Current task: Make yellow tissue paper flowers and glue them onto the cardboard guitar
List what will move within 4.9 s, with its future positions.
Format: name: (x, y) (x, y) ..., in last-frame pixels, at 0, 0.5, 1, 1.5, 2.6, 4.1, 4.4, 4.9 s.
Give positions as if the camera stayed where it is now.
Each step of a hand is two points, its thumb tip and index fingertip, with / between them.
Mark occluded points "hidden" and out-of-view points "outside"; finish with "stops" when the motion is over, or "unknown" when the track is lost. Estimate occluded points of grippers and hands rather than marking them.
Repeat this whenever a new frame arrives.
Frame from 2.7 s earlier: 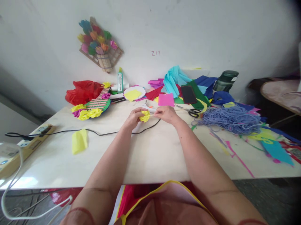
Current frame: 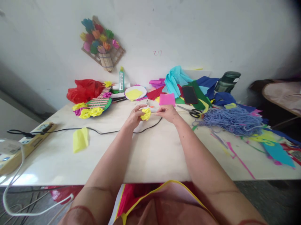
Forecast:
left hand: (145, 114)/(147, 106) (145, 114)/(146, 107) (145, 115)/(147, 107) (143, 112)/(142, 105) (141, 109)/(139, 105) (144, 110)/(142, 106) (146, 112)/(146, 107) (142, 110)/(140, 108)

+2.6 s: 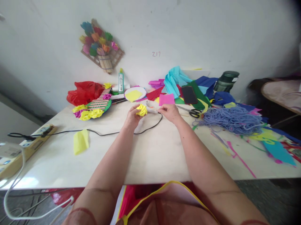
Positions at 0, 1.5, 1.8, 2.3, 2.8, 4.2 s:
left hand: (141, 110)/(139, 106) (144, 111)/(142, 107) (146, 112)/(146, 108) (142, 110)/(140, 109) (142, 110)/(138, 107) (144, 111)/(138, 106)

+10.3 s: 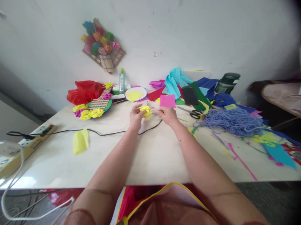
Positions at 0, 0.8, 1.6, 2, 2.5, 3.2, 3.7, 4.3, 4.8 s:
thin wooden stick: (157, 110) (156, 111) (156, 112) (156, 112) (156, 112) (157, 112) (157, 111) (163, 115) (163, 115)
right hand: (158, 111)/(157, 114) (158, 111)/(157, 113) (156, 113)/(157, 115) (156, 112)/(157, 115) (156, 111)/(157, 113) (154, 112)/(155, 115) (154, 112)/(155, 115) (155, 113)/(148, 109) (155, 113)/(149, 108)

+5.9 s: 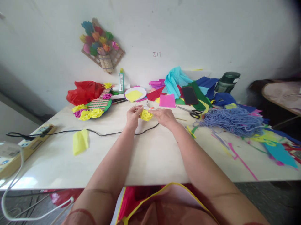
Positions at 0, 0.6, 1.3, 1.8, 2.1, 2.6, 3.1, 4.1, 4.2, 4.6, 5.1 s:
thin wooden stick: (164, 114) (164, 115) (163, 115) (163, 114) (164, 114) (164, 114) (164, 115) (157, 113) stops
left hand: (145, 108)/(141, 110) (144, 107)/(141, 111) (144, 107)/(141, 111) (140, 105)/(138, 107) (144, 112)/(143, 107) stops
right hand: (155, 114)/(148, 111) (156, 114)/(148, 110) (156, 115)/(148, 110) (156, 113)/(148, 110) (157, 113)/(148, 110) (157, 114)/(149, 110) (154, 113)/(151, 111) (155, 114)/(156, 118) (155, 114)/(156, 118) (155, 113)/(155, 116) (157, 113)/(157, 113)

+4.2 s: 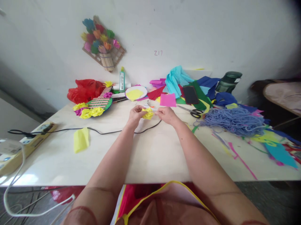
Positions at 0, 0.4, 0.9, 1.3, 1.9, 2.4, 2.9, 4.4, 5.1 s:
left hand: (148, 112)/(144, 109) (148, 112)/(146, 109) (146, 110)/(144, 107) (147, 111)/(144, 107) (147, 111)/(145, 108) (149, 113)/(146, 107) (150, 114)/(148, 108) (148, 112)/(147, 109) (144, 110)/(142, 104)
right hand: (156, 113)/(156, 117) (156, 113)/(156, 116) (157, 112)/(157, 112) (158, 111)/(158, 112) (159, 112)/(159, 112) (158, 113)/(158, 113) (157, 112)/(153, 109) (157, 111)/(154, 111) (158, 109)/(156, 109)

